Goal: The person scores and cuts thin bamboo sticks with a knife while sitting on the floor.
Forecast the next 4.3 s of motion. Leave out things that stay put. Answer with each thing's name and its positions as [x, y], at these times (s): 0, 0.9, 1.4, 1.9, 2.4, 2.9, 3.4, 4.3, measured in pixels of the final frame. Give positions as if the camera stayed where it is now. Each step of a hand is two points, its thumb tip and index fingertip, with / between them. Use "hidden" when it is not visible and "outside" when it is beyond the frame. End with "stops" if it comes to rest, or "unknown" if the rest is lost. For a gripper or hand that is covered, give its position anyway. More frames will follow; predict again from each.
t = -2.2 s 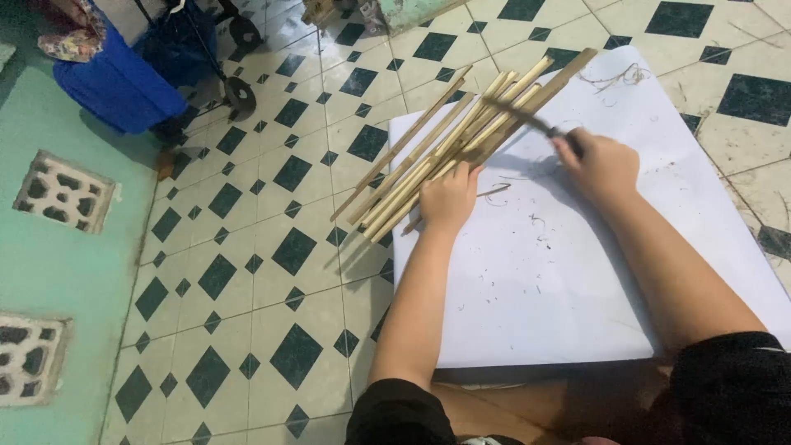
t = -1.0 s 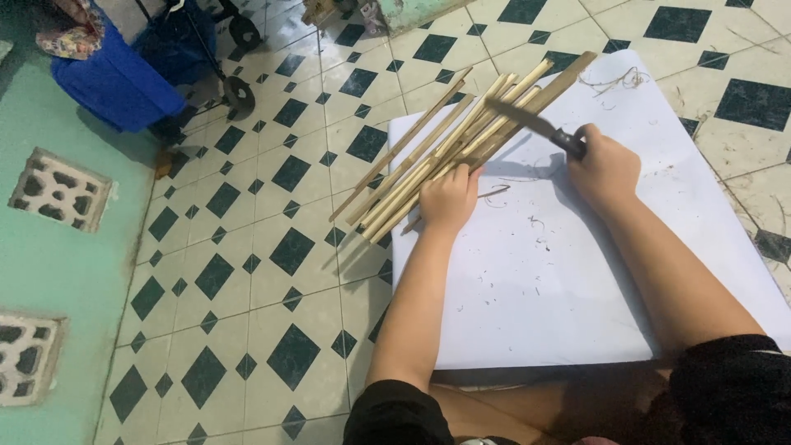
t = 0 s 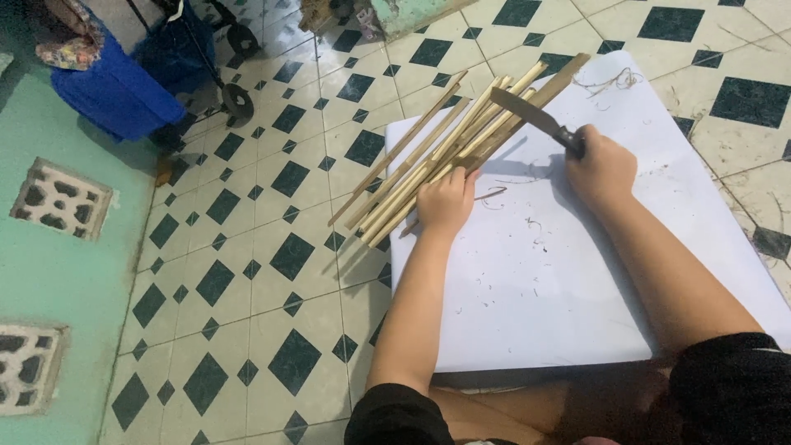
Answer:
knife with black handle: [541, 121] [530, 134] [509, 152] [531, 130] [511, 144] [496, 157] [545, 120] [507, 144]
right hand: [575, 155]/[579, 141] [566, 163]/[573, 149] [533, 166]/[547, 161] [546, 152]/[570, 161] [531, 162]/[549, 173] [516, 172]/[539, 177] [561, 140]/[580, 157] [530, 170]/[552, 165]

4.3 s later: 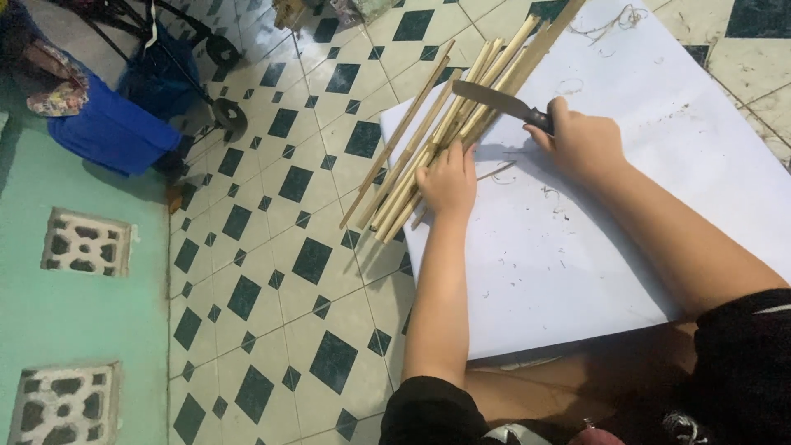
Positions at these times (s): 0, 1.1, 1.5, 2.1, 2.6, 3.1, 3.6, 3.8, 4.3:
knife with black handle: [507, 105] [563, 54] [548, 62] [549, 67] [535, 92] [548, 81] [556, 79] [568, 69] [517, 128]
left hand: [472, 146]/[459, 148] [459, 160]/[453, 139] [465, 164]/[459, 144] [453, 162]/[455, 148] [455, 164]/[453, 145] stops
right hand: [536, 129]/[560, 119] [595, 90]/[609, 85] [579, 99]/[592, 94] [591, 98]/[596, 93] [572, 112]/[577, 103] [587, 96]/[590, 94] [582, 105]/[584, 98] [592, 98]/[590, 87] [550, 134]/[552, 121]

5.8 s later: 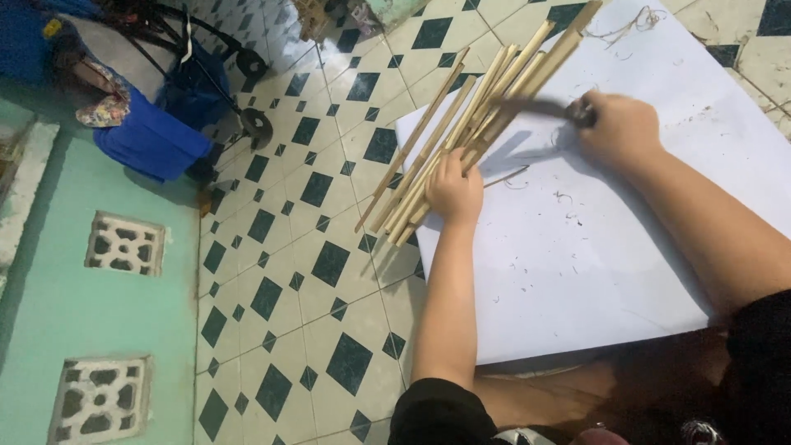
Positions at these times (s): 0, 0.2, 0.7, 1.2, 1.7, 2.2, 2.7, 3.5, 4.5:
knife with black handle: [544, 108] [537, 116] [539, 86] [544, 77] [517, 108] [538, 82] [533, 88] [531, 104] [526, 126]
right hand: [580, 128]/[583, 114] [572, 135]/[573, 118] [560, 114]/[567, 111] [562, 103]/[564, 132] [542, 131]/[546, 150] [562, 108]/[561, 132] [557, 115]/[562, 143] [558, 124]/[568, 156] [548, 136]/[567, 170]

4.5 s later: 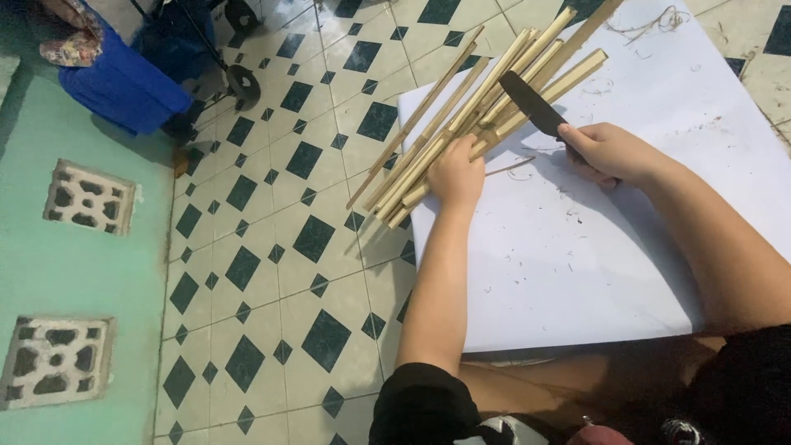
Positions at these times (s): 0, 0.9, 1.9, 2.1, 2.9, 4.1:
knife with black handle: [541, 114] [539, 108] [578, 75] [567, 76] [558, 97] [550, 98]
left hand: [471, 158]/[473, 137] [475, 154]/[480, 150] [481, 156]/[477, 154] [483, 153]/[477, 142] [483, 159]/[482, 154] [483, 157]/[483, 147]
right hand: [562, 127]/[578, 164] [553, 126]/[560, 168] [594, 100]/[584, 143] [588, 105]/[581, 144] [576, 119]/[576, 163] [569, 125]/[571, 166]

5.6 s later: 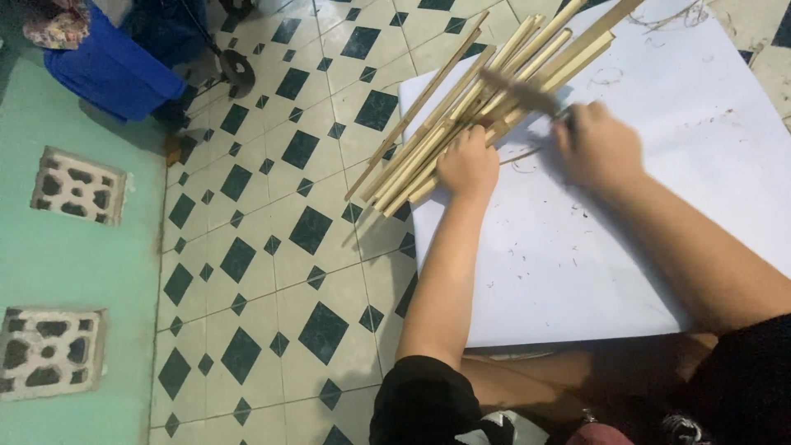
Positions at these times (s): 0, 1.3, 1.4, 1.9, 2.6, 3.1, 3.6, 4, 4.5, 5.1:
knife with black handle: [531, 98] [551, 70] [545, 76] [531, 99] [541, 86] [548, 75] [633, 17] [603, 26] [554, 71] [575, 46]
left hand: [484, 147]/[480, 144] [481, 149]/[481, 145] [483, 149]/[482, 142] [480, 149]/[479, 148] [478, 148]/[478, 143] [480, 147]/[479, 139] [481, 143]/[477, 133] [489, 141]/[475, 132] [514, 132]/[487, 133] [513, 131]/[489, 126]
right hand: [559, 130]/[576, 118] [576, 100]/[599, 106] [570, 105]/[594, 110] [559, 118]/[581, 120] [569, 105]/[589, 113] [575, 93]/[594, 105] [639, 57]/[648, 74] [618, 63]/[630, 82] [584, 93]/[605, 91] [599, 73]/[618, 76]

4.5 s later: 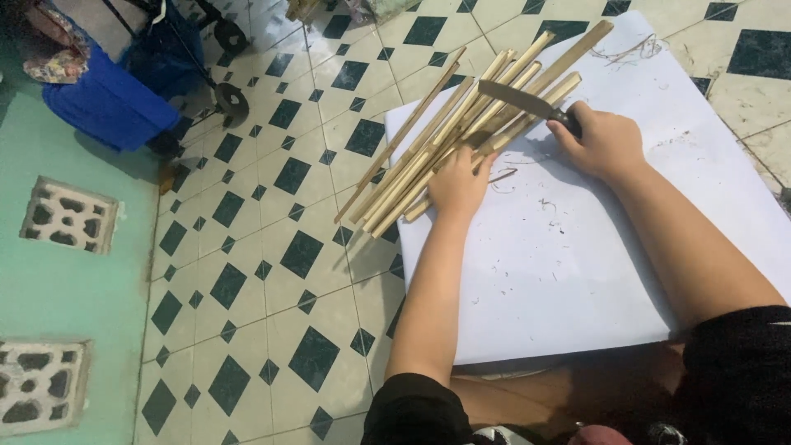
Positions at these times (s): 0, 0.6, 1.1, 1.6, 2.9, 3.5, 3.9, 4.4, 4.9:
knife with black handle: [529, 104] [547, 82] [548, 81] [522, 103] [557, 71] [535, 93] [544, 84] [542, 82] [520, 110]
right hand: [557, 124]/[576, 122] [570, 106]/[586, 109] [570, 108]/[585, 109] [547, 128]/[557, 114] [575, 98]/[573, 125] [559, 114]/[568, 140] [565, 111]/[570, 135] [567, 106]/[572, 134] [549, 126]/[557, 148]

